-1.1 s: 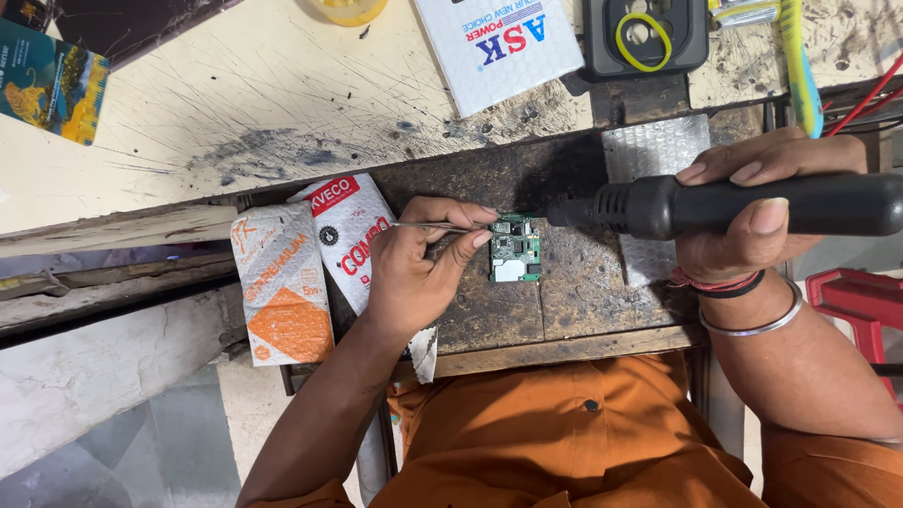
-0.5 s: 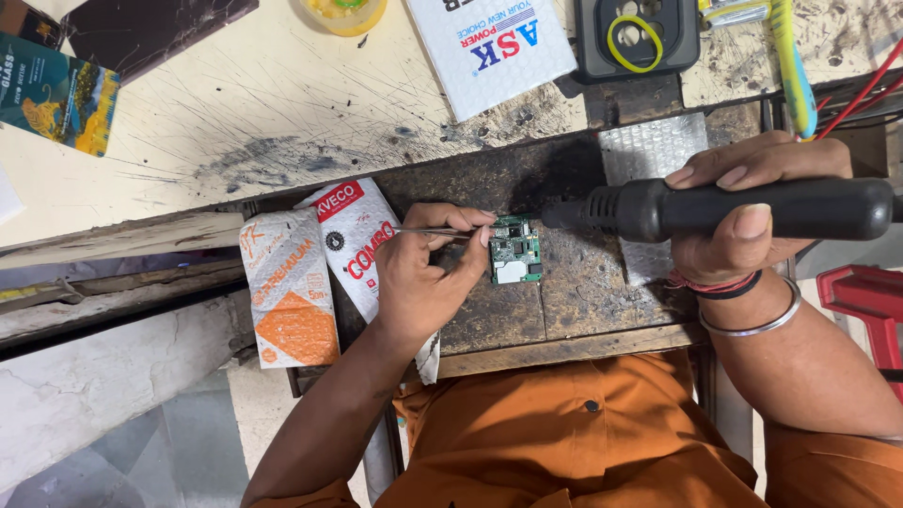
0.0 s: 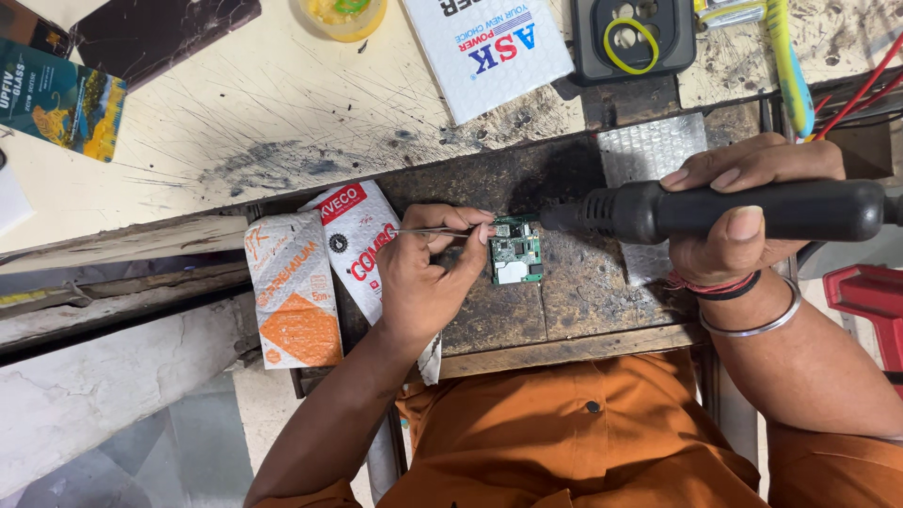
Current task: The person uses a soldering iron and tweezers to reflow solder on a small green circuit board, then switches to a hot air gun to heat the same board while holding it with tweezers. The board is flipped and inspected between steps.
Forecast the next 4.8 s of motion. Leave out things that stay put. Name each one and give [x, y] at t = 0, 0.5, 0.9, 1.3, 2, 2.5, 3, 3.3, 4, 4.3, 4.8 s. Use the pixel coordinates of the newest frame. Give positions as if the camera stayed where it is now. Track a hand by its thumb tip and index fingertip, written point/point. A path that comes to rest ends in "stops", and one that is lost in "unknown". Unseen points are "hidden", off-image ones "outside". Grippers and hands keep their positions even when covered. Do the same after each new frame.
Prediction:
black hot air gun: [708, 212] [703, 215] [685, 220] [682, 219] [682, 218] [686, 217] [681, 221] stops
right hand: [742, 217]/[751, 166] [733, 225]/[748, 170] [712, 232]/[725, 182] [710, 225]/[721, 176] [714, 222]/[721, 175] [714, 225]/[730, 175] [708, 226]/[722, 179] stops

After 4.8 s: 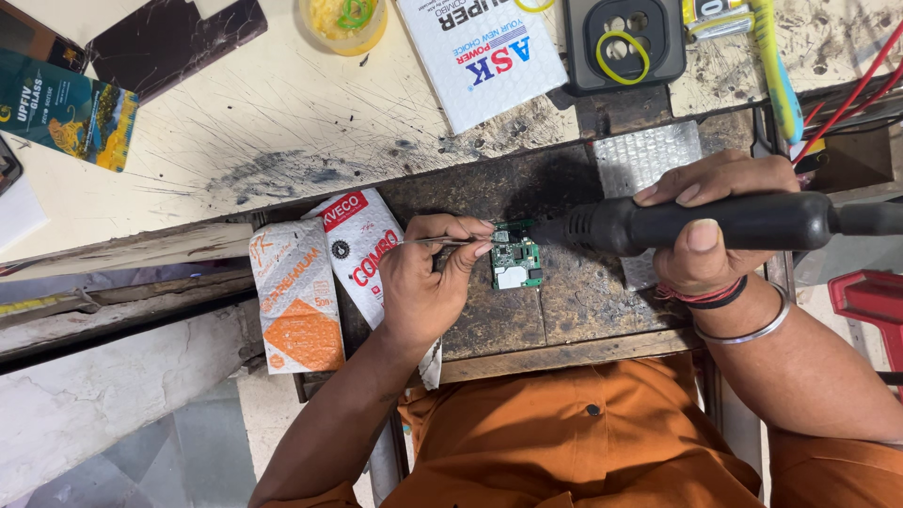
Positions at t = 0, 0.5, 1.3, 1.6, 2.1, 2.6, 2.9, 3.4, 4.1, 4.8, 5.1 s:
black hot air gun: [673, 226] [663, 217] [656, 206] [662, 212] [674, 219] stops
right hand: [698, 228]/[712, 184] [689, 214]/[701, 181] [685, 200]/[693, 169] [691, 209]/[703, 177] [701, 224]/[714, 178] stops

